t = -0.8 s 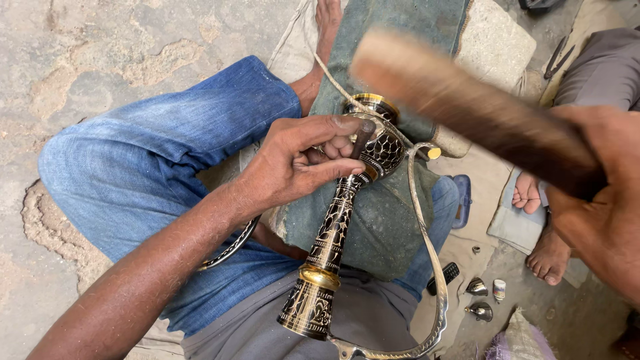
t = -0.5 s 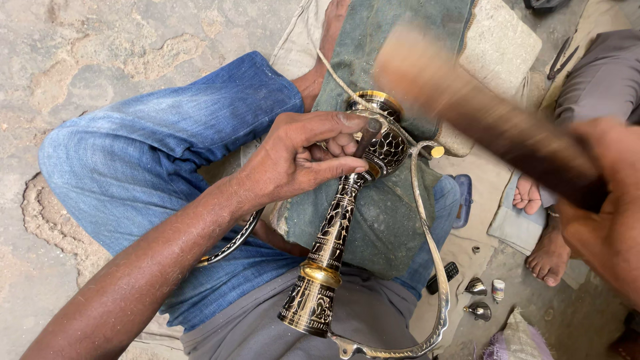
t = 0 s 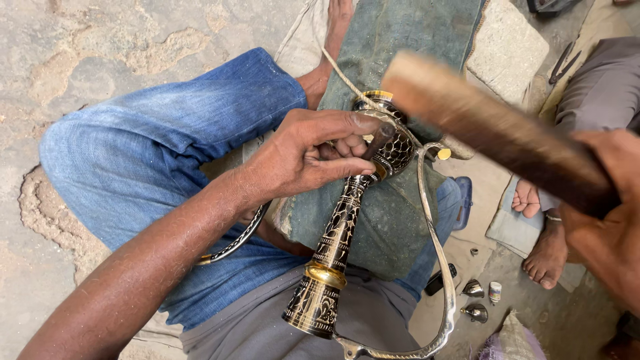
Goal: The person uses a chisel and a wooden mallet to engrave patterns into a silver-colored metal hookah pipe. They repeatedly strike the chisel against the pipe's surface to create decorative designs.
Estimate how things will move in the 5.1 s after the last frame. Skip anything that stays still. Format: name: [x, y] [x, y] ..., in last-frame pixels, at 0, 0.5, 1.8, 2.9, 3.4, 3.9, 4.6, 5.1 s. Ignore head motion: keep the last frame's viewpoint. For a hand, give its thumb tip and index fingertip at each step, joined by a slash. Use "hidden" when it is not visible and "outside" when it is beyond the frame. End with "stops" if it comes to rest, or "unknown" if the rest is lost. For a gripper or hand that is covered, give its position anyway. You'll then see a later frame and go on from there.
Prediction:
wooden mallet: [503, 135] [543, 102] [514, 139] [533, 265] [439, 233] [442, 227] [423, 231] [461, 218]
small metal chisel: [378, 143] [381, 140] [384, 145] [421, 176] [408, 192] [411, 191] [403, 194] [404, 174]
engraved metal hookah pipe: [347, 212] [348, 210] [349, 209] [339, 219] [331, 222] [335, 225] [337, 224] [343, 224]
left hand: [366, 172]/[381, 128] [371, 170]/[387, 121] [370, 171]/[388, 123] [398, 192]/[427, 167] [388, 202]/[420, 186] [397, 199]/[426, 184] [379, 194]/[419, 185] [385, 190]/[411, 161]
right hand: [565, 197]/[566, 161] [582, 190]/[591, 156] [598, 197]/[609, 165] [487, 245]/[515, 240] [404, 281]/[421, 264] [420, 267]/[436, 255] [422, 267]/[441, 260] [454, 268]/[472, 254]

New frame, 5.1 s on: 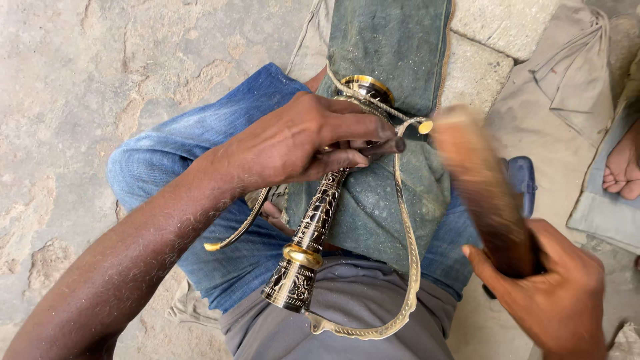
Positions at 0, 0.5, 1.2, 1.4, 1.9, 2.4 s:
wooden mallet: [485, 195] [593, 210] [522, 121] [605, 159] [527, 219] [493, 153]
small metal chisel: [382, 149] [361, 141] [335, 128] [336, 119] [353, 140] [359, 145]
left hand: [364, 168]/[387, 134] [349, 162]/[369, 130] [340, 155]/[345, 119] [342, 150]/[336, 122] [350, 171]/[342, 148] [353, 175]/[352, 149]
right hand: [482, 253]/[501, 234] [521, 210]/[575, 172] [535, 196]/[556, 156] [523, 191]/[561, 150] [465, 206]/[504, 190] [457, 231]/[474, 205]

